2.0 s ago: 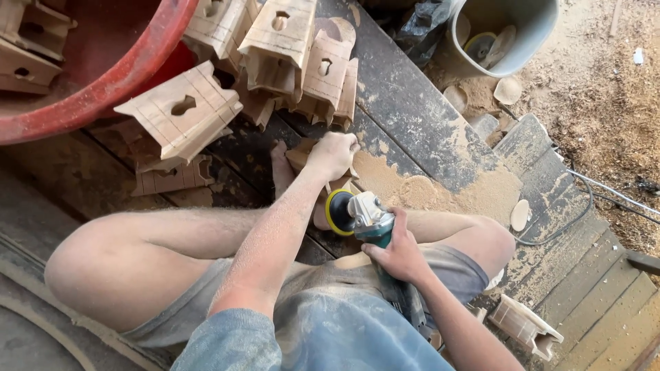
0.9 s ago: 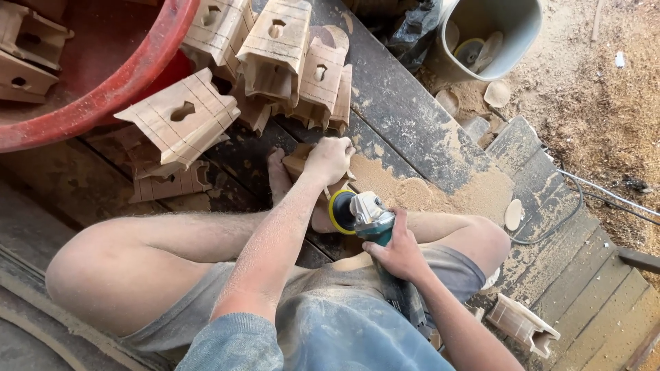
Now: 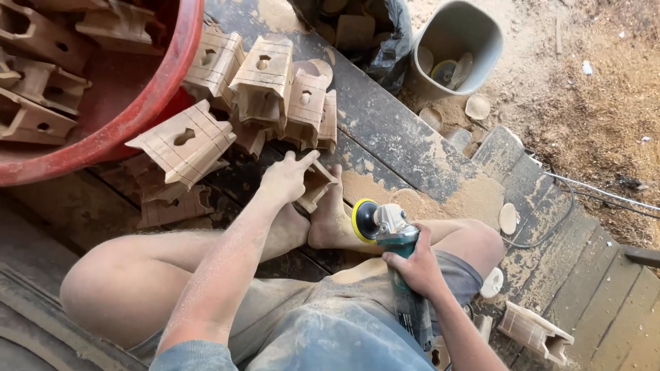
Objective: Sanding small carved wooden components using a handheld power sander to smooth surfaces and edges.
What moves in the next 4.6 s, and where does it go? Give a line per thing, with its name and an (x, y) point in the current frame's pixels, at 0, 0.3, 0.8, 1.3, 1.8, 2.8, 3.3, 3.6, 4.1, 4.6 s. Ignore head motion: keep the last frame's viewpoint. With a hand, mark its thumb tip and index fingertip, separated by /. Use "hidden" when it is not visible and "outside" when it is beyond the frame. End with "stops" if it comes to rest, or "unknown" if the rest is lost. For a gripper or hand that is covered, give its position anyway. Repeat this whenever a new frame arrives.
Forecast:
teal power sander with yellow disc: (399, 245) (398, 247) (383, 240) (387, 236) (385, 234) (385, 233) (382, 229) (375, 230) stops
left hand: (293, 181)/(315, 154) (298, 185)/(299, 158) (293, 191)/(281, 173) (320, 170)/(322, 169) (321, 162)/(323, 169) (331, 173)/(332, 180) (333, 175)/(334, 181) stops
right hand: (382, 250)/(411, 222) (380, 252)/(409, 222) (369, 252)/(393, 220) (373, 245)/(397, 215) (372, 244)/(396, 215) (371, 243)/(396, 213) (368, 242)/(393, 210) (361, 244)/(384, 209) stops

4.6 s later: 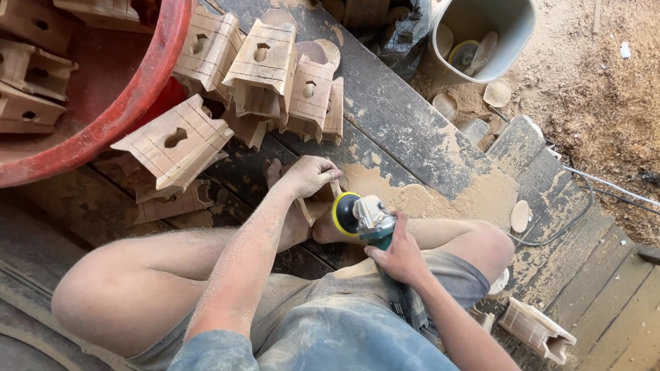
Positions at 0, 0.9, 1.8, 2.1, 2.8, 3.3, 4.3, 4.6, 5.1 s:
teal power sander with yellow disc: (378, 235) (385, 238) (377, 236) (379, 234) (400, 241) (380, 244) (381, 246) (370, 245) (372, 249)
hollow carved wooden piece: (317, 198) (320, 198) (318, 197) (317, 196) (320, 192) (323, 189) stops
left hand: (341, 175)/(339, 180) (342, 175)/(341, 180) (344, 174)/(342, 180) (343, 173)/(341, 179) (342, 164)/(341, 172) (343, 159)/(343, 166) stops
right hand: (366, 249)/(390, 214) (371, 252)/(397, 218) (366, 250)/(390, 215) (366, 246)/(391, 212) (382, 252)/(410, 222) (367, 259)/(391, 222) (369, 262)/(393, 226) (359, 263)/(381, 225) (363, 266)/(384, 230)

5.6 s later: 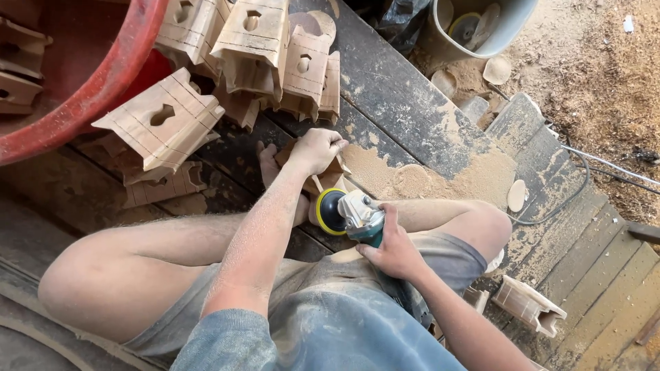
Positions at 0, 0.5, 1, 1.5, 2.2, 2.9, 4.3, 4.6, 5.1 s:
teal power sander with yellow disc: (367, 229) (371, 229) (370, 228) (368, 231) (371, 227) (407, 231) (384, 226) (378, 222) (392, 225)
hollow carved wooden piece: (323, 171) (322, 172) (320, 171) (318, 173) (321, 173) (309, 182) (321, 172) stops
left hand: (345, 142)/(346, 146) (345, 143)/(346, 149) (345, 144)/(345, 150) (346, 147)/(346, 152) (347, 146)/(345, 151) (331, 183)/(288, 150) (320, 194)/(310, 152) (313, 195)/(310, 153) (319, 193)/(310, 152)
right hand: (359, 249)/(379, 210) (361, 248)/(382, 211) (359, 247)/(382, 209) (359, 250)/(380, 211) (361, 244)/(383, 206) (388, 240)/(420, 208) (368, 235)/(395, 197) (359, 236)/(386, 197) (378, 240)/(407, 204)

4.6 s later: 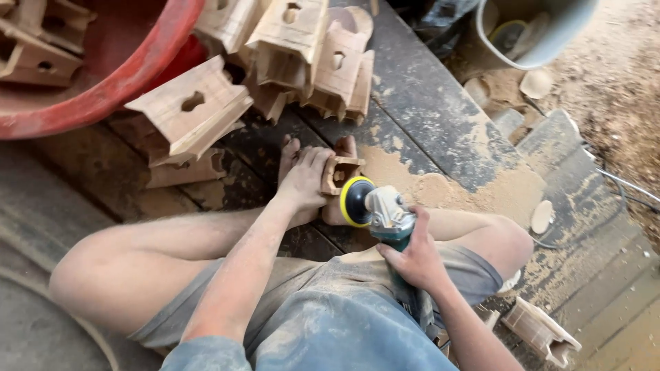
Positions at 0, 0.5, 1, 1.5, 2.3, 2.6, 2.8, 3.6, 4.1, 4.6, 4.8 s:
teal power sander with yellow disc: (395, 232) (409, 237) (403, 233) (402, 233) (398, 213) (408, 214) (396, 216) (408, 213) (427, 222) (431, 229) (435, 234)
hollow carved wooden piece: (340, 175) (342, 174) (341, 172) (341, 173) (338, 176) (342, 175) (338, 175) (342, 176) (353, 179) (338, 192) (344, 201)
left hand: (331, 196)/(332, 153) (337, 195)/(332, 153) (333, 194)/(332, 150) (337, 195)/(332, 152) (335, 191)/(334, 154) (335, 195)/(335, 153) (336, 195)/(334, 154) (336, 195)/(335, 156) (358, 203)/(346, 156) (355, 194)/(353, 176) (369, 207)/(343, 175)
right hand: (375, 245)/(406, 208) (393, 250)/(427, 217) (385, 247)/(419, 211) (385, 247)/(417, 211) (379, 228)/(412, 192) (390, 229)/(424, 195) (379, 231)/(410, 195) (394, 229)/(421, 199) (411, 237)/(444, 208) (415, 242)/(448, 216) (414, 243)/(455, 215)

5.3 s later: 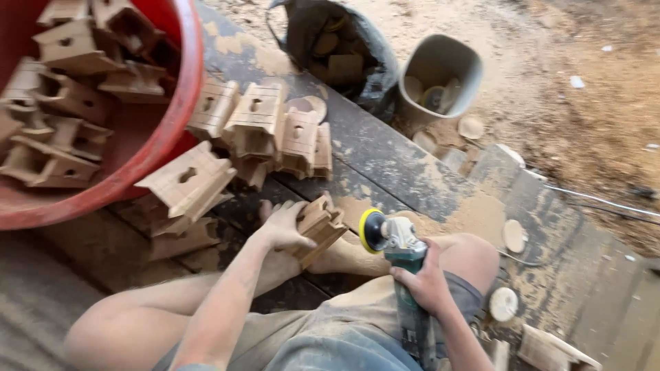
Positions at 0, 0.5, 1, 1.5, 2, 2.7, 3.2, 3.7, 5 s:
teal power sander with yellow disc: (405, 256) (388, 255) (384, 255) (362, 256) (381, 263) (382, 259) (365, 252) (364, 248) (363, 226)
hollow carved wooden piece: (319, 227) (315, 219) (316, 212) (312, 214) (311, 210) (309, 213) stops
left hand: (315, 248)/(308, 205) (315, 240)/(304, 200) (315, 238)/(298, 201) (306, 237)/(293, 207) (311, 236)/(295, 202) (308, 238)/(298, 195) (313, 236)/(304, 199) (315, 237)/(305, 199) (319, 235)/(306, 199)
right hand: (392, 270)/(419, 241) (376, 270)/(400, 238) (368, 267)/(395, 234) (350, 271)/(370, 234) (373, 278)/(390, 245) (366, 270)/(392, 237) (352, 266)/(374, 231) (354, 263)/(375, 229) (350, 242)/(372, 208)

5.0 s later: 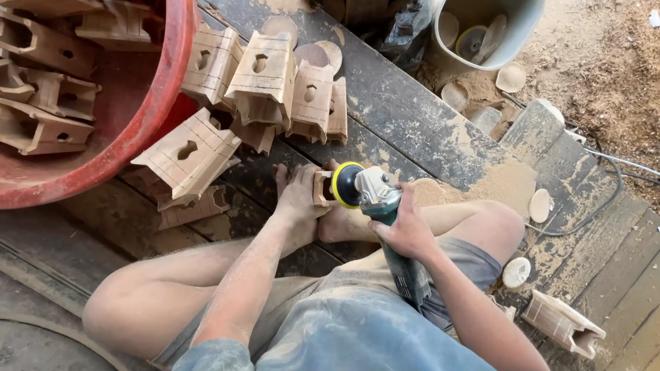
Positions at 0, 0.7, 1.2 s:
teal power sander with yellow disc: (384, 208) (402, 207) (405, 217)
right hand: (370, 226)/(395, 188) (385, 222)/(414, 190) (387, 228)/(421, 196)

